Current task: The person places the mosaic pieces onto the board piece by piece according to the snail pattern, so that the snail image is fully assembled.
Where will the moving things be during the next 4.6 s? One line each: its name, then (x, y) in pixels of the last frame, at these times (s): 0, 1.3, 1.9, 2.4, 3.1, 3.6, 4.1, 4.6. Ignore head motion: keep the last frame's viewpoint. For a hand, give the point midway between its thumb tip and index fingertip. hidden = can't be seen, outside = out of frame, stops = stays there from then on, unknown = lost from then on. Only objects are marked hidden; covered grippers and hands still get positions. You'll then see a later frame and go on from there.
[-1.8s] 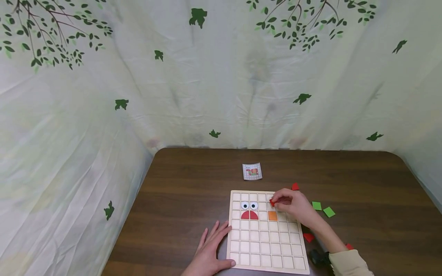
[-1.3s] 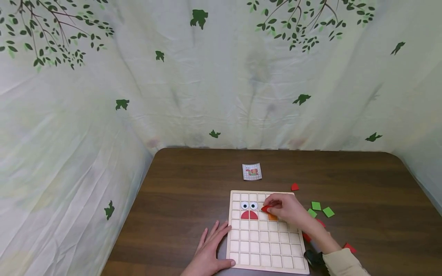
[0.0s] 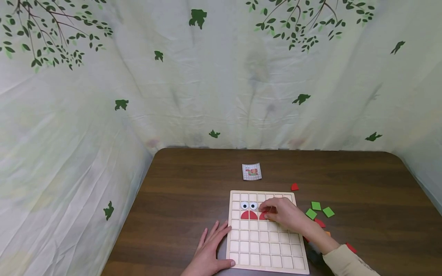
red quarter-circle tile: (294, 187) (294, 188) (300, 190) (287, 196) (274, 202) (270, 206) (266, 202) (261, 206)
right hand: (254, 213) (285, 191) (287, 193) (277, 196) (266, 203) (262, 207) (260, 204) (254, 207)

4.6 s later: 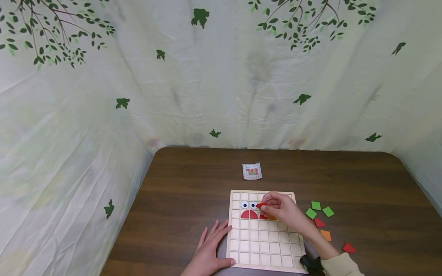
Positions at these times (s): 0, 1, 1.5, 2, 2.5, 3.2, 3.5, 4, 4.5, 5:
red quarter-circle tile: (262, 205) (254, 233) stops
green square tile: (316, 205) (316, 205) (316, 205) (316, 205) (316, 205) (316, 205) (317, 206) (318, 207) (317, 205) (299, 206)
green square tile: (328, 212) (328, 212) (328, 212) (328, 212) (328, 212) (328, 212) (328, 212) (325, 215) (321, 219) (322, 218)
right hand: (254, 207) (245, 230) (247, 232) (260, 225) (294, 212) (307, 206) (307, 207) (307, 209) (307, 205) (290, 205)

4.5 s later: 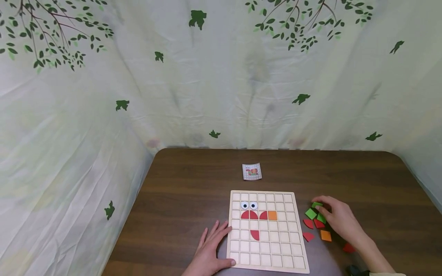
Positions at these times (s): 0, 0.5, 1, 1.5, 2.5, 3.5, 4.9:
green square tile: (317, 205) (298, 206) (275, 217) (257, 221) (253, 224) stops
right hand: (307, 205) (290, 205) (268, 218) (250, 221) (248, 225) (289, 219) (298, 214)

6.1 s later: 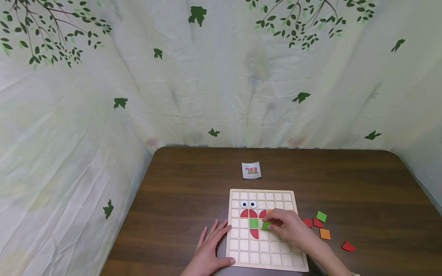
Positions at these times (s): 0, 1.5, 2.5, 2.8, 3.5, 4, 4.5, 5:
red quarter-circle tile: (308, 222) hidden (309, 220) (311, 218) (316, 210) (314, 209) (301, 212) (285, 212)
right hand: (259, 226) (286, 225) (298, 222) (300, 219) (307, 209) (303, 210) (292, 211) (277, 211)

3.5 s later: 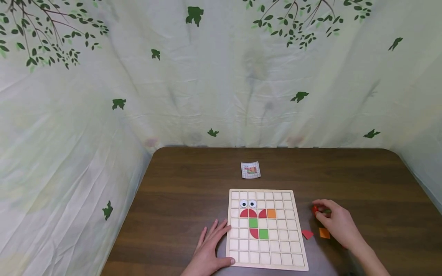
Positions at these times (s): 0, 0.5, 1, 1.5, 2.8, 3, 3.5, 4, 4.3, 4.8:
green square tile: (323, 213) (323, 213) (323, 213) (323, 213) (323, 213) (323, 213) (325, 211) (317, 211) (309, 208) (294, 212)
red quarter-circle tile: (315, 209) (313, 209) (300, 212) (284, 211) (280, 214) stops
right hand: (307, 208) (302, 209) (291, 211) (276, 211) (295, 210) (304, 210) (316, 213) (308, 212) (301, 209) (286, 212)

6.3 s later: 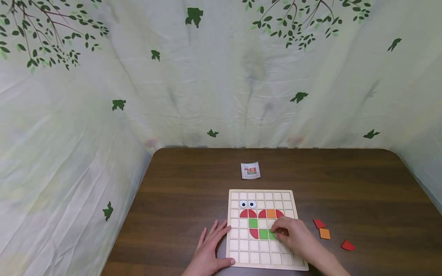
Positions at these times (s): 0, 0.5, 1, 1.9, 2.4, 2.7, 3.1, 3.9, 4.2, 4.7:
red quarter-circle tile: (318, 224) (318, 224) (316, 223) (314, 223) (314, 222) (314, 222) (305, 219) (280, 223) stops
right hand: (267, 235) (270, 233) (292, 226) (302, 224) (302, 222) (302, 222) (297, 216) (274, 222) (274, 222) (282, 218)

